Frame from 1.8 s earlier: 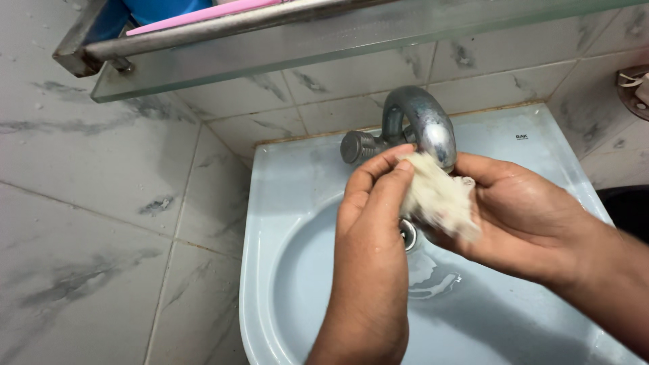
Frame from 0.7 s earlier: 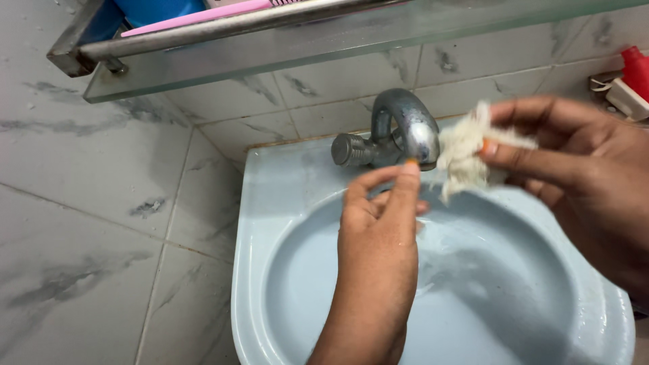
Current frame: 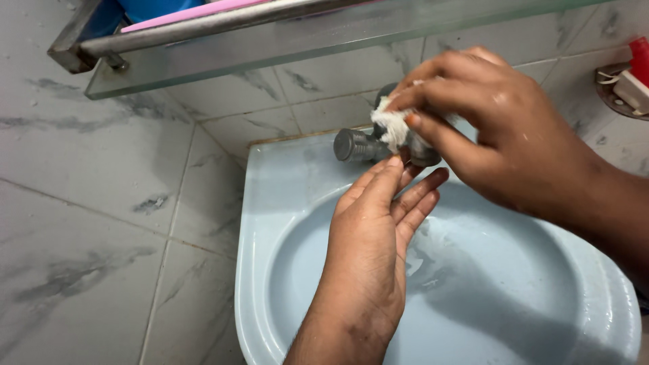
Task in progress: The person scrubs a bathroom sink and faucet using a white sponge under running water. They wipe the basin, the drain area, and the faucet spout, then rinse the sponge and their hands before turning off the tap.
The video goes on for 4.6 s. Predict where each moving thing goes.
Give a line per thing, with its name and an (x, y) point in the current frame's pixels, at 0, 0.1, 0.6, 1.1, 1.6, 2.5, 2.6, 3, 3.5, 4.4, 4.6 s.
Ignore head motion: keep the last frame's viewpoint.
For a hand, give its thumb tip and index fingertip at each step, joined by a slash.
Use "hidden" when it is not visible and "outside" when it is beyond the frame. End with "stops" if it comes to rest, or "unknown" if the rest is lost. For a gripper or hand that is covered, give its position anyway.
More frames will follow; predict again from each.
white mesh sponge: (393, 125) (399, 129) (389, 99) (398, 111) (377, 93) (387, 89) (394, 85) (383, 98) (394, 125) (378, 149) (376, 158)
right hand: (418, 121)/(399, 114) (427, 147)/(406, 137) (411, 85)/(397, 93) (446, 128)/(409, 122) (404, 72)/(384, 83) (407, 79)/(386, 84) (418, 90)/(397, 84) (418, 87)/(381, 90) (411, 160)/(400, 116) (396, 175)/(399, 178) (389, 173)/(390, 181)

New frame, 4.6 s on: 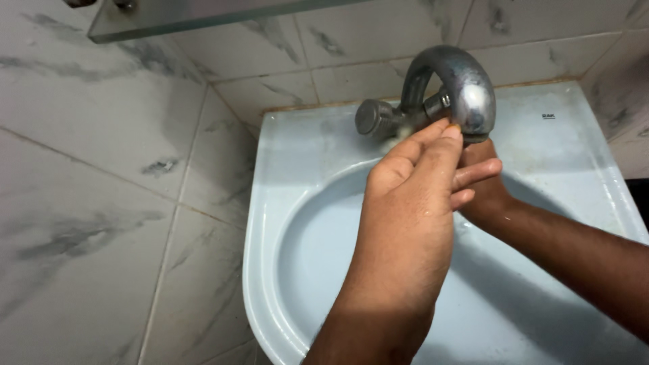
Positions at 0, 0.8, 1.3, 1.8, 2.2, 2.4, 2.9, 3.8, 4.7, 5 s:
white mesh sponge: (403, 135) (415, 131) hidden hidden hidden hidden hidden (357, 204) hidden hidden
left hand: (443, 133)/(462, 126) (439, 131)/(466, 125) (442, 136)/(464, 130) (438, 142)/(462, 136) (436, 141)/(459, 132) (433, 140)/(460, 135) (425, 140)/(453, 132) (429, 135)/(464, 130) (427, 140)/(458, 135) (429, 142)/(458, 139)
right hand: (416, 151)/(416, 161) (440, 146)/(438, 136) (442, 172)/(441, 178) (433, 169)/(431, 173) (406, 159)/(392, 154) (390, 165)/(381, 157) (390, 199)/(386, 193) (406, 211)/(406, 203) (389, 230)/(394, 228) (404, 191)/(400, 197)

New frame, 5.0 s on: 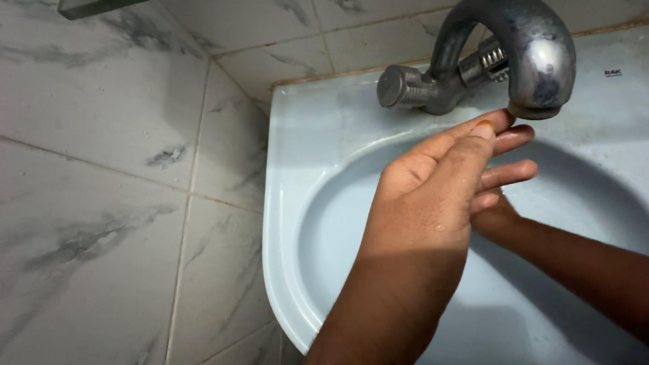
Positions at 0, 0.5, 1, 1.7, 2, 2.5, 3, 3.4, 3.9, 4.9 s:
white mesh sponge: hidden hidden (451, 207) (391, 186) (465, 182) (365, 264) (365, 199) (400, 203) (476, 197) (469, 152)
left hand: (475, 130)/(509, 122) (465, 157)/(477, 143) (411, 264)/(394, 252) (372, 324)/(370, 283) (372, 321)/(370, 284) (371, 322)/(360, 281) (375, 322)/(361, 280) (372, 321)/(357, 280) (370, 318)/(356, 277) (368, 323)/(356, 281)
right hand: (426, 178)/(421, 183) (441, 182)/(446, 187) (463, 213)/(459, 199) (408, 197)/(394, 183) (486, 200)/(472, 185) (375, 281)/(368, 269) (377, 211)/(360, 200) (425, 212)/(399, 201) (495, 214)/(482, 196) (504, 170)/(478, 156)

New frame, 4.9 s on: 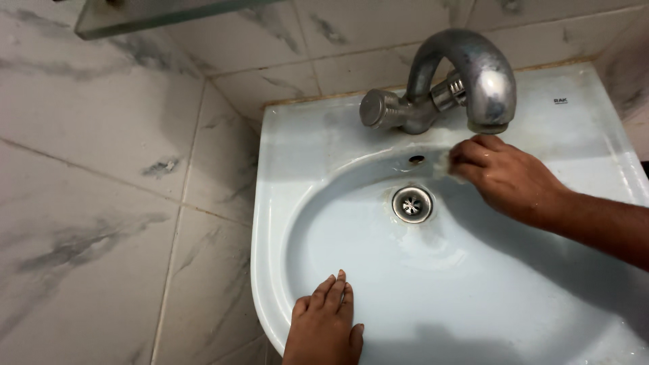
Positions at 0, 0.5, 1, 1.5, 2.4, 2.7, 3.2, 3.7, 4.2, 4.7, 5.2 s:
white mesh sponge: (446, 163) (537, 240) (448, 284) (437, 206) (454, 191) (456, 179) (458, 165) (458, 180) (477, 192) (499, 206) (525, 222)
ribbed chrome tap knob: (456, 88) (456, 88) (456, 88) (454, 92) (445, 98) (447, 95) (453, 91) stops
left hand: (357, 327)/(345, 287) (354, 329)/(342, 289) (432, 262)/(418, 245) (428, 188)/(422, 193) (431, 181)/(446, 178) (437, 173)/(449, 162) (445, 177)/(426, 156) (394, 193)/(376, 186) (393, 211)/(376, 198) (412, 213)/(403, 209) (419, 201)/(412, 198)
right hand: (477, 179)/(455, 167) (577, 273)/(549, 243) (449, 264)/(441, 271) (466, 116)/(480, 50) (464, 122)/(458, 71) (487, 107)/(485, 62) (451, 140)/(434, 132) (441, 149)/(426, 152) (439, 167)/(429, 165) (460, 191)/(468, 201) (517, 237)/(506, 212)

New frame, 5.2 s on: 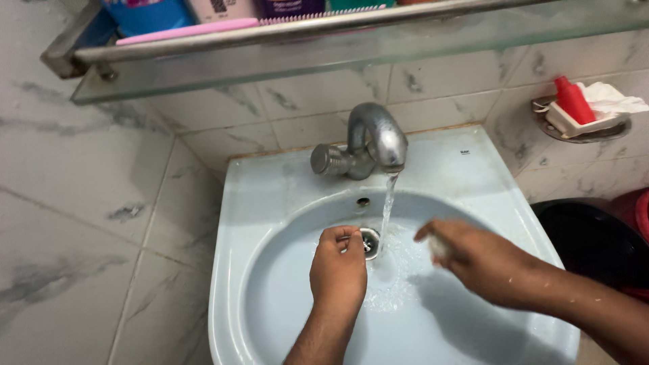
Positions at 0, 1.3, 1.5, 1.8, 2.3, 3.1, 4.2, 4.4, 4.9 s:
white mesh sponge: (437, 246) outside outside outside hidden hidden hidden hidden hidden
left hand: (357, 234)/(353, 233) (390, 209)/(393, 209) (387, 207)/(395, 212) (369, 202)/(388, 205) (357, 203)/(376, 189) (385, 219)/(387, 205) (359, 210)/(367, 209) (381, 205)/(384, 200) (375, 200)/(378, 202)
right hand: (431, 259)/(425, 240) outside outside (459, 127)/(445, 149) (396, 195)/(391, 196) (428, 146)/(412, 140) (410, 158)/(399, 156) (424, 122)/(403, 130) (390, 205)/(383, 201)

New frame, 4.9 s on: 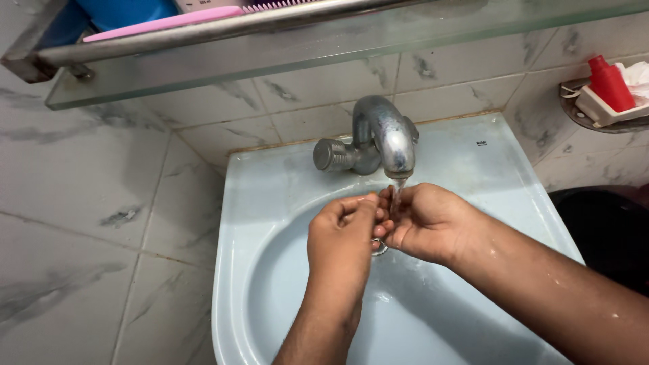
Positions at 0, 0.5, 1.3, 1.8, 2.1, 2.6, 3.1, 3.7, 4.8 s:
left hand: (375, 197)/(379, 198) (333, 210)/(345, 205) (328, 210)/(338, 202) (320, 167)/(305, 161) (328, 159)/(310, 155) (330, 166)/(315, 135) (358, 186)/(382, 184) (400, 155)/(387, 147) (401, 136)/(403, 111)
right hand: (393, 198)/(385, 194) (425, 154)/(414, 147) (391, 194)/(389, 190) (379, 138)/(339, 144) (391, 185)/(367, 181) (392, 160)/(356, 161) (446, 159)/(442, 162) (449, 104)/(430, 135) (453, 27)/(411, 66)

